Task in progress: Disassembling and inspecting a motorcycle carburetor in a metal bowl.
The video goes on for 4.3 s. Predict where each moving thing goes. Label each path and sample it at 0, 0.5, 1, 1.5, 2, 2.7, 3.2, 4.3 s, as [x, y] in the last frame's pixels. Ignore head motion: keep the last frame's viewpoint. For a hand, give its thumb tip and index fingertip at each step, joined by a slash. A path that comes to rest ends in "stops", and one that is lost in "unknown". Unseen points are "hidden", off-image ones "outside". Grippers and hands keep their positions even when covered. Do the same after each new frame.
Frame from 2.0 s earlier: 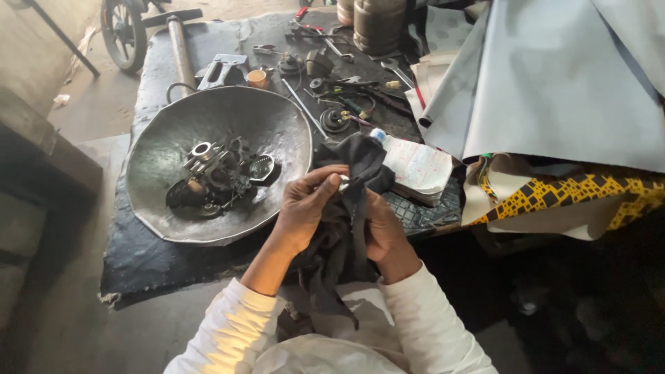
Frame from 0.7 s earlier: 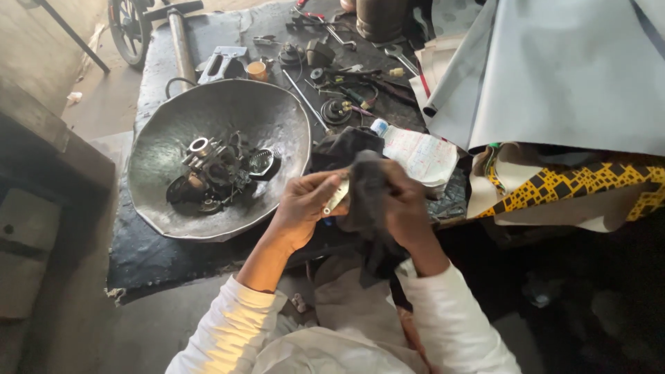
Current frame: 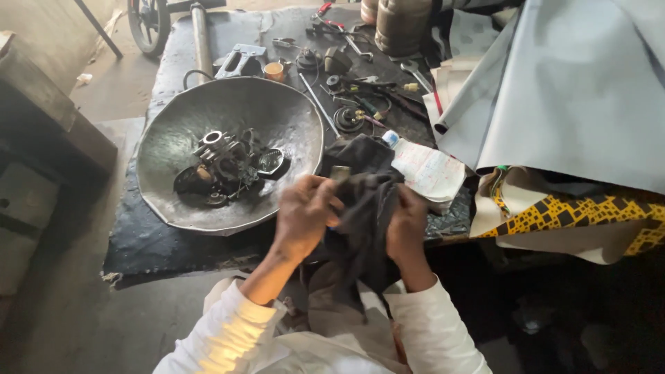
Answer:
dark cloth rag: [364, 208] [353, 207] [353, 216] [362, 199] [336, 178] stops
small flat metal lever: [340, 175] [364, 179] [340, 169] [289, 172] [332, 192] [381, 162] [291, 145] [277, 150]
metal carburetor body: [222, 156] [222, 156] [222, 156] [222, 156] [222, 156] [215, 129] [236, 151] [227, 159]
left hand: [333, 184]/[337, 190] [364, 186]/[360, 184] [337, 164]/[344, 159] [288, 159]/[295, 149] [319, 183]/[322, 180] [224, 135]/[205, 108] [242, 185]/[211, 124] [233, 160]/[218, 135]
right hand: [386, 189]/[383, 187] [375, 180]/[357, 185] [370, 188]/[353, 191] [390, 146]/[391, 115] [340, 181]/[339, 175] [394, 157]/[394, 150] [303, 135]/[299, 135] [291, 141]/[286, 140]

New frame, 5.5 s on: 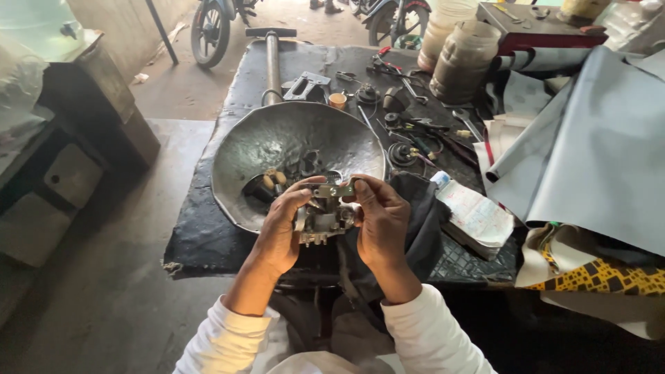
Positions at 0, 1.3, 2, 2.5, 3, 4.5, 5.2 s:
small flat metal lever: [338, 190] [332, 197] [261, 127] [275, 100] [275, 104] stops
metal carburetor body: [323, 215] [318, 212] [255, 144] [265, 119] stops
left hand: [307, 193]/[322, 178] [325, 202]/[315, 183] [254, 126]/[236, 123] [264, 100]/[248, 95] [266, 106]/[248, 97] stops
right hand: [360, 184]/[355, 178] [348, 196]/[350, 186] [377, 166]/[378, 161] [332, 167]/[332, 134] [340, 159]/[341, 146] [340, 181]/[340, 174] [343, 173]/[347, 169]

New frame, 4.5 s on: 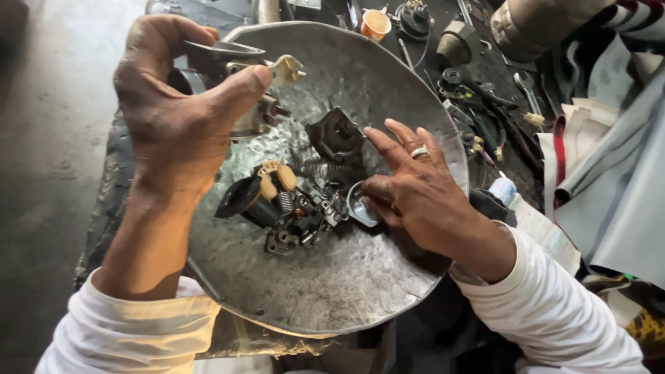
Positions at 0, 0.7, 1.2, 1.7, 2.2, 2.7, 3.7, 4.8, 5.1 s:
small flat metal lever: [281, 71] [283, 73] [292, 81] [295, 86] [289, 102] [292, 109] [282, 114] [297, 113] [292, 124]
metal carburetor body: [241, 99] [244, 101] [252, 106] [264, 105] [267, 106] [269, 113] [260, 112] [278, 125] [275, 122]
left hand: [257, 69]/[212, 38] [260, 73]/[218, 41] [270, 82]/[231, 49] [272, 86]/[249, 55] [300, 115]/[270, 73] [309, 122]/[265, 74] [266, 128]/[256, 76] [274, 133]/[270, 87] [275, 122]/[256, 72]
right hand: [365, 209]/[364, 194] [371, 195]/[378, 189] [361, 201]/[364, 196] [378, 154]/[373, 140] [303, 129]/[299, 115] [300, 124]/[295, 108] [300, 130]/[294, 111] [313, 120]/[307, 100] [307, 123]/[303, 104]

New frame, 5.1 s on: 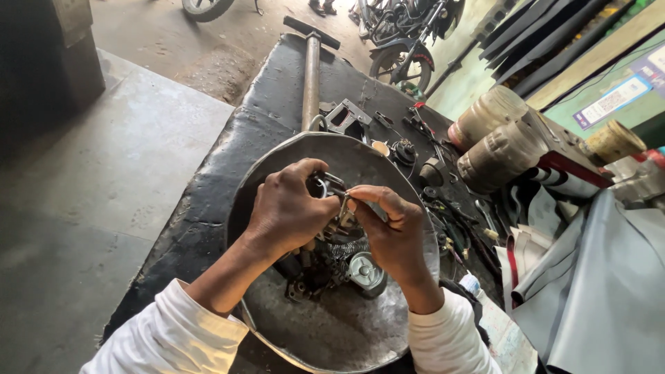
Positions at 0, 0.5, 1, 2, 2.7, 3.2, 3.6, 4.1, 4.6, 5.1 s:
small flat metal lever: [343, 203] [342, 202] [342, 204] [345, 204] [343, 204] [342, 206] [339, 201] [336, 202] [335, 200] [333, 192]
metal carburetor body: [332, 199] [330, 196] [332, 196] [333, 196] [332, 196] [332, 195] [327, 193] [321, 191] [319, 188] [315, 187]
left hand: [337, 199]/[325, 169] [338, 199]/[316, 156] [338, 194]/[319, 153] [340, 195]/[322, 154] [338, 194]/[323, 154] [338, 194]/[326, 154] [335, 196]/[326, 153] [333, 196]/[323, 153] stops
right hand: [351, 204]/[353, 193] [350, 200]/[352, 192] [350, 201]/[351, 194] [350, 202]/[351, 198] [351, 200]/[348, 197] [352, 201]/[348, 202] [349, 198]/[346, 196] [345, 198]/[345, 199] stops

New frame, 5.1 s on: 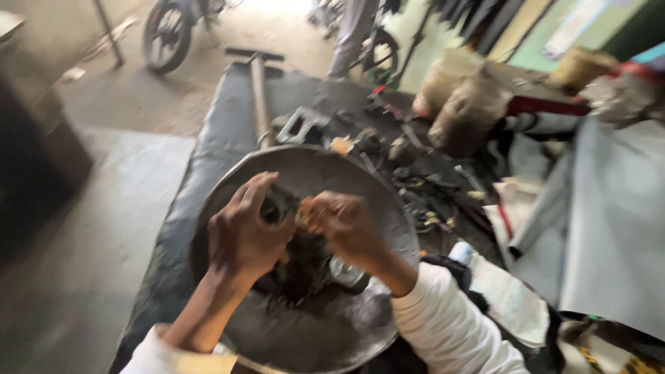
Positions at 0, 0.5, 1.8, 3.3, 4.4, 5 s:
small flat metal lever: [300, 207] [297, 200] [292, 195] [268, 177] [273, 179] [276, 180]
metal carburetor body: [279, 208] [280, 214] [275, 216] [252, 205] [255, 207] [258, 208]
left hand: [294, 209]/[274, 173] [281, 198]/[268, 173] [280, 198]/[258, 183] [254, 182]/[227, 170] [258, 184]/[231, 170] [260, 185]/[234, 172]
right hand: [309, 205]/[309, 210] [318, 210]/[313, 209] [335, 191]/[328, 184] [348, 295]/[320, 279] [355, 291]/[337, 268] [354, 315]/[337, 298]

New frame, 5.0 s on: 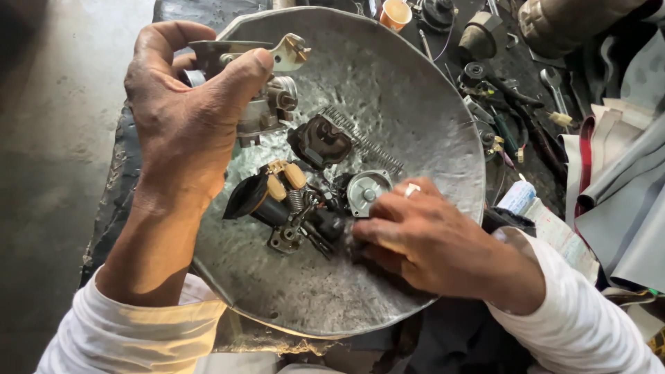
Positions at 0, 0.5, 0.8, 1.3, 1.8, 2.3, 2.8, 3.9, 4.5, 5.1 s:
small flat metal lever: [286, 53] [288, 58] [291, 60] [293, 67] [300, 79] [303, 78] [302, 81] [301, 76] [299, 73] [307, 78]
round silver metal cap: [369, 192] [369, 192] [380, 183] [360, 176] stops
left hand: [257, 59]/[215, 30] [259, 67]/[218, 38] [261, 64]/[218, 33] [269, 68]/[228, 37] [273, 81]/[238, 47] [279, 81]/[242, 47] [279, 83]/[239, 48] [276, 80]/[237, 46] [274, 78]/[233, 43] [285, 78]/[249, 49]
right hand: [377, 257]/[357, 233] [375, 241]/[370, 225] [384, 207]/[396, 192] [375, 215]/[354, 213] [361, 214]/[337, 191] [386, 227]/[328, 202] [383, 246]/[329, 227] [334, 209]/[299, 193] [334, 206]/[321, 185] [357, 152]/[354, 159]

